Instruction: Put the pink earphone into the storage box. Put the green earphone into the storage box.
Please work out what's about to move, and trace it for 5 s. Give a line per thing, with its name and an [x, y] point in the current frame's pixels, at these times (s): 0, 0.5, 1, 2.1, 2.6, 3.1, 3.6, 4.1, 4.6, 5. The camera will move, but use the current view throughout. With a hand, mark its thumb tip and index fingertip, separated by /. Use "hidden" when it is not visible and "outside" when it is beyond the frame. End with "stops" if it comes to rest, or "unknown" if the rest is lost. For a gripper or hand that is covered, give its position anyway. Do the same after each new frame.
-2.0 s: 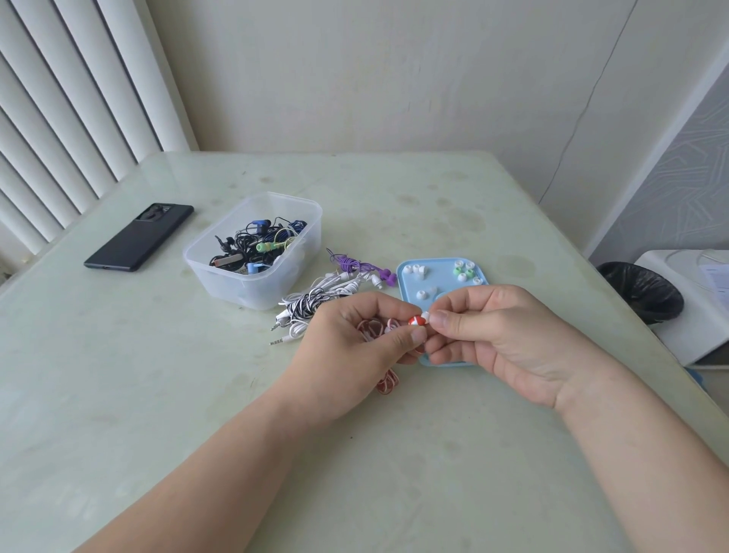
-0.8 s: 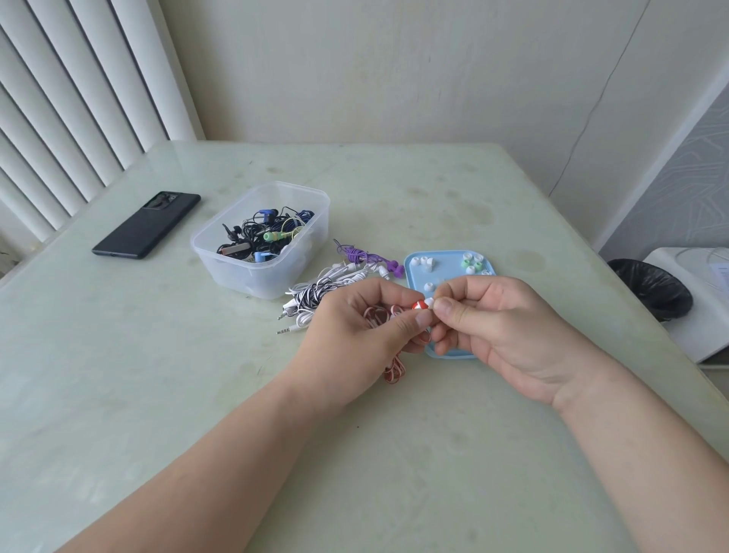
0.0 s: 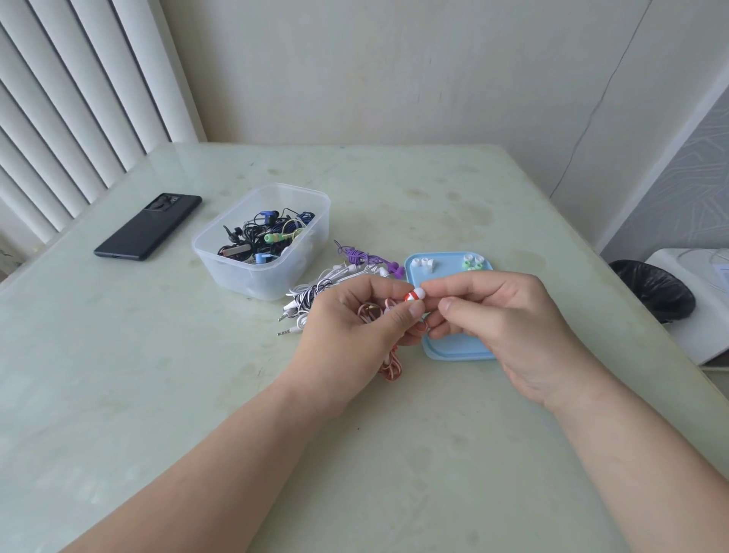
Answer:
pink earphone: [379, 314] [380, 347] [394, 307] [285, 231] [273, 242] stops
green earphone: hidden hidden hidden [336, 311] [338, 301] [340, 291] [377, 218] [338, 303] [404, 377] [397, 375]
white ear tip: [419, 293] [401, 279] [374, 263] hidden hidden hidden hidden hidden hidden hidden
left hand: [415, 307]/[415, 303] [406, 289]/[409, 276] [387, 269]/[379, 260] [271, 236]/[248, 261] [374, 308]/[368, 302] [341, 245]/[346, 249] [342, 179]/[347, 200] [341, 242]/[346, 253] [412, 294]/[420, 289] [396, 316]/[416, 304]
right hand: [446, 308]/[423, 291] [416, 314]/[414, 273] [408, 308]/[404, 299] [388, 227]/[380, 230] [409, 271]/[401, 273] [386, 315]/[382, 319] [400, 300]/[385, 265] [425, 276]/[408, 284] [427, 271]/[405, 293] [421, 321]/[397, 295]

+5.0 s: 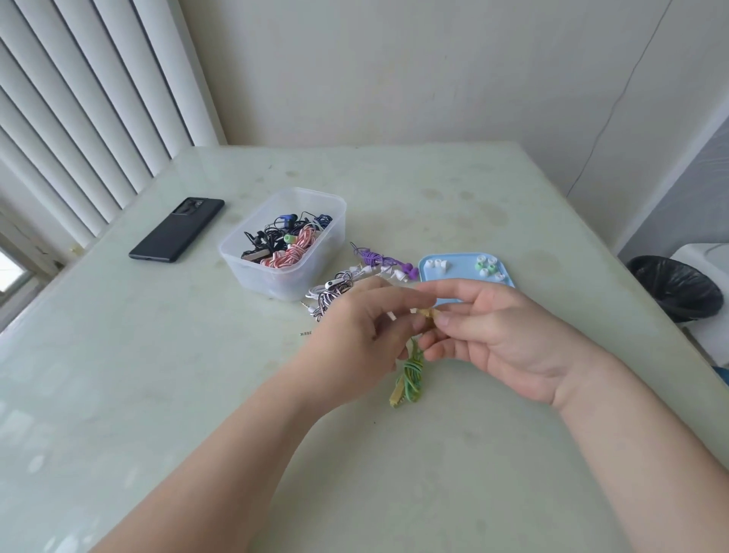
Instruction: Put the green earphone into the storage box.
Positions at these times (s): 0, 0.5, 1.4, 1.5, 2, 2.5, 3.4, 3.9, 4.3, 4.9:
green earphone: [410, 374] [402, 375] [396, 373] [402, 369] [434, 346] [426, 348] stops
left hand: [409, 318]/[429, 307] [393, 292]/[398, 282] [410, 291]/[416, 290] [419, 288]/[425, 288] [450, 277]/[451, 273] [435, 282]/[441, 277] [441, 287]/[444, 285] [440, 289]/[447, 289] [440, 293]/[449, 295] [438, 284]/[442, 287]
right hand: [433, 323]/[410, 298] [426, 320]/[412, 303] [429, 292]/[428, 294] [465, 263]/[461, 268] [500, 257]/[507, 270] [498, 258]/[498, 265] [466, 291]/[460, 275] [469, 291]/[460, 278] [470, 298]/[460, 286] [459, 289]/[457, 274]

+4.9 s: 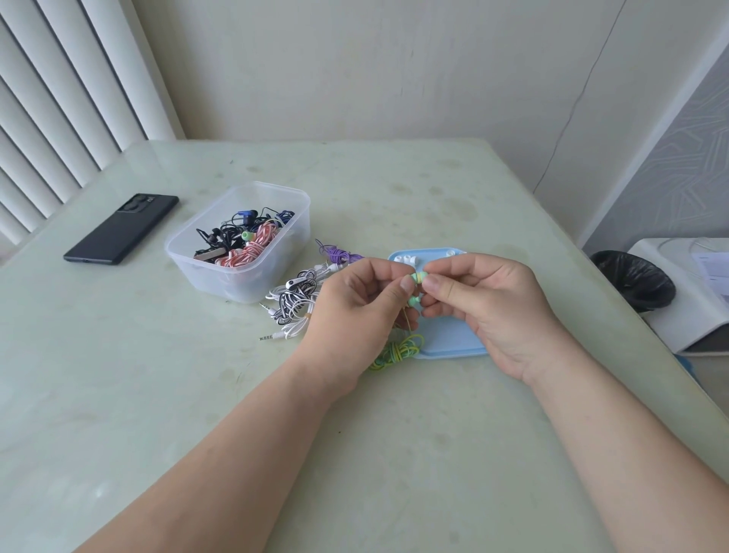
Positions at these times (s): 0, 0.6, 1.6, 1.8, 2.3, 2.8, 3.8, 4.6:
green earphone: [396, 350] [394, 351] [396, 349] [396, 348] [395, 345] [396, 346] [394, 346] [386, 340]
left hand: [406, 280]/[411, 283] [396, 275]/[401, 277] [396, 272]/[394, 267] [401, 272]/[394, 265] [403, 282]/[397, 268] [406, 287]/[398, 267] [402, 283]/[394, 270] [381, 283]/[399, 276]
right hand: [428, 284]/[426, 269] [475, 248]/[467, 247] [418, 299]/[416, 285] [416, 302]/[413, 285] [428, 285]/[418, 280] [429, 292]/[418, 280] [425, 290]/[421, 272] [420, 284]/[422, 267]

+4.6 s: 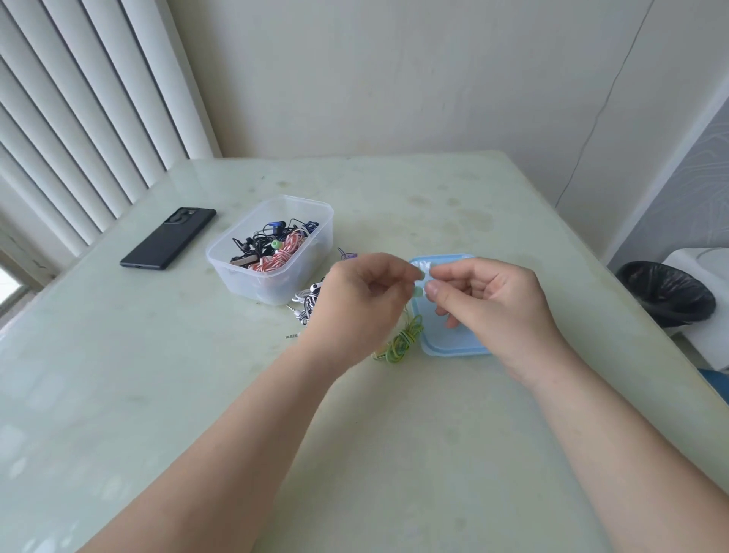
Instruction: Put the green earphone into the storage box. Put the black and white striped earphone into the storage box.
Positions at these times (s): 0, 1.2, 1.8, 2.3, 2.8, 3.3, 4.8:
green earphone: [401, 340] [294, 227] stops
black and white striped earphone: [310, 301] [310, 301] [310, 301] [337, 310] [315, 222] [382, 297] [422, 335]
left hand: [397, 286]/[414, 281] [273, 216]/[285, 200] [327, 286]/[328, 288] [317, 285]/[325, 285] [334, 194]/[321, 200] [363, 275]/[393, 275] [388, 310]/[393, 304]
right hand: [433, 287]/[434, 272] [359, 225]/[355, 210] [371, 273]/[364, 272] [379, 298]/[367, 299] [352, 280]/[363, 237] [426, 294]/[407, 279] [417, 316]/[411, 293]

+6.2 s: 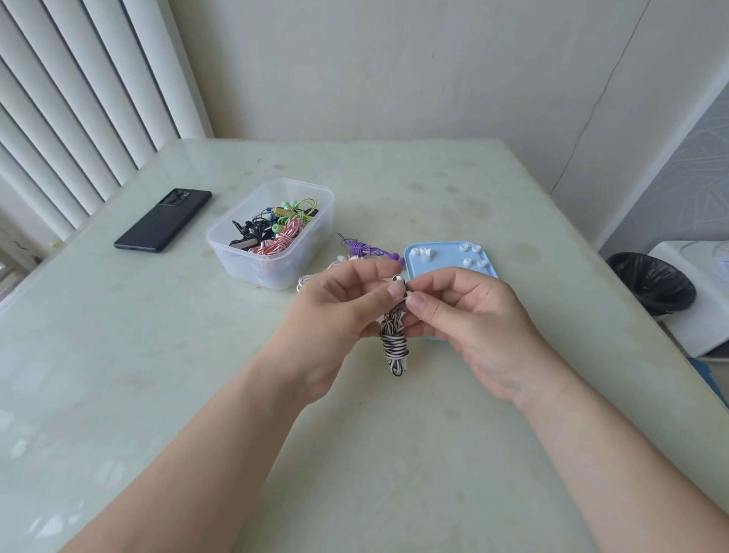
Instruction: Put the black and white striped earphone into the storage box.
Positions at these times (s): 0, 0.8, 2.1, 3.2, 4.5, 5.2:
black and white striped earphone: [394, 341] [401, 343] [408, 320] [416, 316] stops
white ear tip: hidden hidden hidden [455, 234] [435, 267] [429, 264]
left hand: [399, 289]/[399, 274] [397, 292]/[412, 287] [412, 279]/[416, 275] [414, 277]/[418, 268] stops
right hand: [411, 303]/[408, 290] [417, 294]/[410, 283] [510, 262]/[500, 250] [458, 239]/[459, 233] [441, 270]/[430, 273] [436, 270]/[427, 271]

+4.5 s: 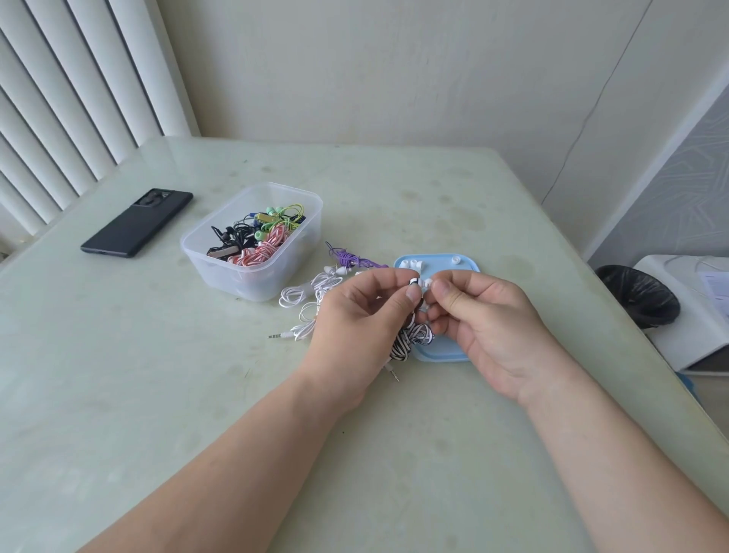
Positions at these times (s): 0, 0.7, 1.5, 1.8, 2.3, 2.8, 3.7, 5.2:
white ear tip: [427, 283] [421, 280] [418, 277] [417, 278] [410, 281] [404, 279] [375, 302] [382, 310]
white ear tip: [456, 260] [456, 260] [456, 260] [456, 260] [456, 260] [444, 268] [421, 284] [431, 288]
left hand: [413, 292]/[414, 285] [410, 290]/[410, 284] [410, 290]/[410, 284] [408, 290]/[406, 281] [410, 296]/[404, 281] [410, 294]/[402, 280] [421, 300]/[416, 286] [430, 305]/[426, 302]
right hand: [434, 287]/[422, 289] [428, 287]/[419, 287] [428, 287]/[422, 275] [435, 290]/[421, 273] [466, 248]/[455, 246] [464, 257]/[458, 262] [432, 294]/[428, 289] [435, 290]/[436, 293]

